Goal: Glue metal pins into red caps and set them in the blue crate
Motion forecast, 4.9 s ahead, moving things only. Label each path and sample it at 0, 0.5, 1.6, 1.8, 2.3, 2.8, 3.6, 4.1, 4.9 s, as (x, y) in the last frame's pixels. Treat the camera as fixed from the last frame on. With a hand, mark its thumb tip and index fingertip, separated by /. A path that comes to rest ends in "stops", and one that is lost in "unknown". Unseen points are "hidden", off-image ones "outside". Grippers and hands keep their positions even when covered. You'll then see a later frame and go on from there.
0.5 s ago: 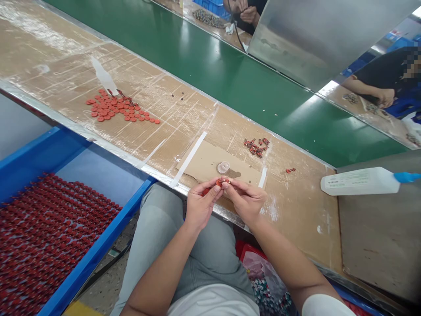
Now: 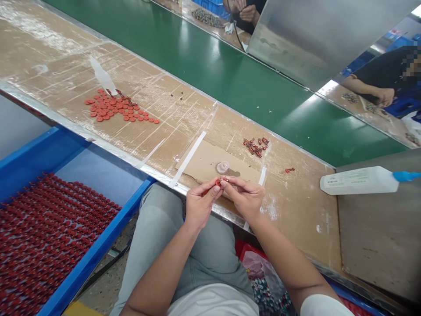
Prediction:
red round cap: (218, 183) (221, 184) (222, 185) (223, 186) (223, 186) (224, 185) (223, 182) (223, 181) (227, 187)
red and metal pin: (224, 179) (228, 181) (229, 181) (230, 182) (229, 182) (230, 182) (230, 179) (231, 178) (235, 183)
left hand: (219, 188)/(216, 179) (221, 190)/(218, 180) (222, 190)/(219, 185) (222, 190)/(219, 185) (222, 191)/(220, 186) (223, 192)/(221, 187) (222, 189)/(220, 183) (223, 188)/(219, 183) (223, 192)/(219, 188)

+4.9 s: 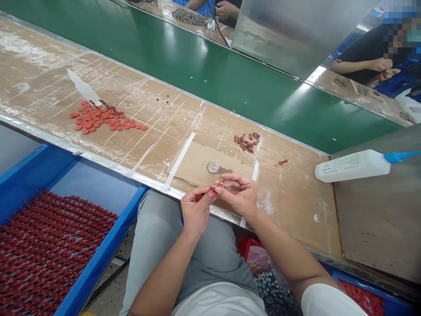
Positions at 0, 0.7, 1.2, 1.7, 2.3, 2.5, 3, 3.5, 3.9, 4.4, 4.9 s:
red round cap: (213, 187) (237, 176) (285, 169) stops
red and metal pin: (219, 183) (243, 173) (290, 168) stops
red round cap: hidden hidden (211, 196) (211, 194) (213, 198) (211, 203) (225, 203) (224, 201) (215, 191) (208, 185) (207, 185)
left hand: (213, 192)/(208, 188) (198, 187)/(208, 182) (207, 189)/(218, 184) (203, 184)/(220, 176) (201, 188)/(221, 186) (204, 190)/(223, 189) (220, 198)/(230, 196) (223, 204)/(226, 194) (212, 194)/(214, 185) (205, 188)/(205, 180) (205, 188)/(205, 179)
right hand: (217, 191)/(221, 177) (242, 178)/(245, 171) (290, 170)/(292, 168) (288, 175)/(293, 170) (212, 215)/(211, 203) (215, 213)/(214, 202) (228, 205)/(234, 191) (228, 204)/(230, 191) (246, 171)/(248, 167) (250, 150)/(251, 147) (250, 155)/(251, 150)

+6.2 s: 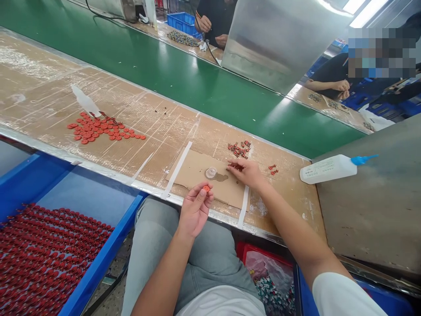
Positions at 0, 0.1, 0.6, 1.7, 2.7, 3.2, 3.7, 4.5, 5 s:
red and metal pin: (232, 164) (232, 164) (218, 166) (214, 168) (215, 183) stops
right hand: (229, 168)/(227, 163) (229, 167)/(229, 163) (219, 170)/(220, 165) (215, 171)/(215, 167) (217, 190)/(219, 183) (215, 190)/(217, 184) stops

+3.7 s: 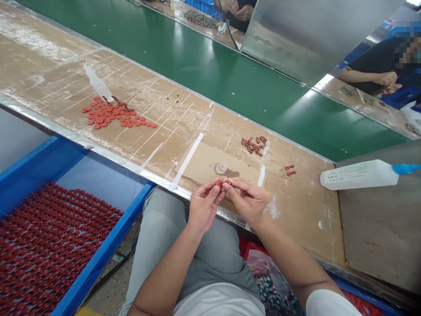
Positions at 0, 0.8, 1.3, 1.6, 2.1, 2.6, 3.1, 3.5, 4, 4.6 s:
red round cap: (219, 183) (220, 185) (220, 185) (221, 186) (220, 186) (225, 187) stops
red and metal pin: (225, 180) (227, 182) (226, 182) (227, 182) (228, 184) (232, 185) (232, 186) (233, 186) (230, 184) (230, 183)
left hand: (217, 187)/(217, 181) (219, 190)/(217, 182) (220, 191)/(216, 183) (221, 192)/(217, 184) (220, 190)/(217, 186) (224, 194)/(221, 189) (224, 195)/(222, 190) (225, 196)/(221, 191) (223, 195)/(219, 190) (222, 192)/(219, 189)

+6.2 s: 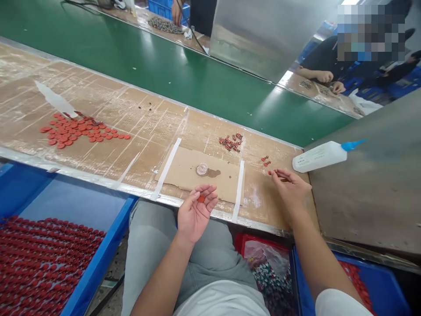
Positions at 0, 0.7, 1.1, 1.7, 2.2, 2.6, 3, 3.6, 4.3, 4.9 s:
red round cap: (201, 199) (205, 202) (207, 204) (206, 201) (210, 198) (218, 194) (220, 193) (221, 193) (212, 197) (213, 193)
left hand: (200, 193)/(206, 186) (212, 199)/(213, 185) (200, 194)/(214, 182) (198, 192)/(210, 181) (208, 195)/(211, 181) (207, 197)/(210, 185) (199, 195)/(208, 184) (210, 194)/(213, 185) (203, 195)/(209, 181) (208, 199)/(200, 177)

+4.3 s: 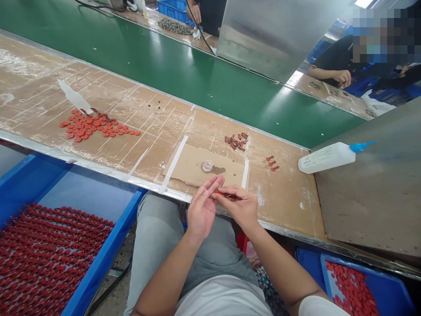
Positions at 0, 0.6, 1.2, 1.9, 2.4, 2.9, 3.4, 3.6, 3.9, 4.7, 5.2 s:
red round cap: (217, 192) (218, 188) (218, 189) (219, 193) (219, 196) (215, 193) (196, 182) (190, 178) (192, 177) (199, 181) (198, 178)
red round cap: hidden hidden (207, 190) hidden hidden hidden hidden (191, 188) (192, 187) hidden hidden
red and metal pin: hidden hidden hidden hidden hidden hidden hidden hidden (243, 149) (217, 156) (210, 159)
left hand: (209, 190)/(215, 177) (214, 193)/(206, 172) (207, 190)/(198, 172) (215, 197)/(215, 183) (219, 202)/(216, 188) (214, 198)/(213, 189) (193, 184)/(195, 179) (186, 181)/(188, 175) (190, 180)/(190, 175) (198, 183)/(197, 177) (198, 183)/(196, 176)
right hand: (217, 197)/(219, 190) (215, 193)/(219, 188) (219, 195)/(218, 185) (224, 192)/(224, 188) (225, 197)/(224, 190) (224, 192)/(218, 184) (238, 157)/(243, 150) (240, 150)/(244, 145) (241, 150)/(240, 148) (218, 159)/(220, 153) (211, 163)/(211, 158)

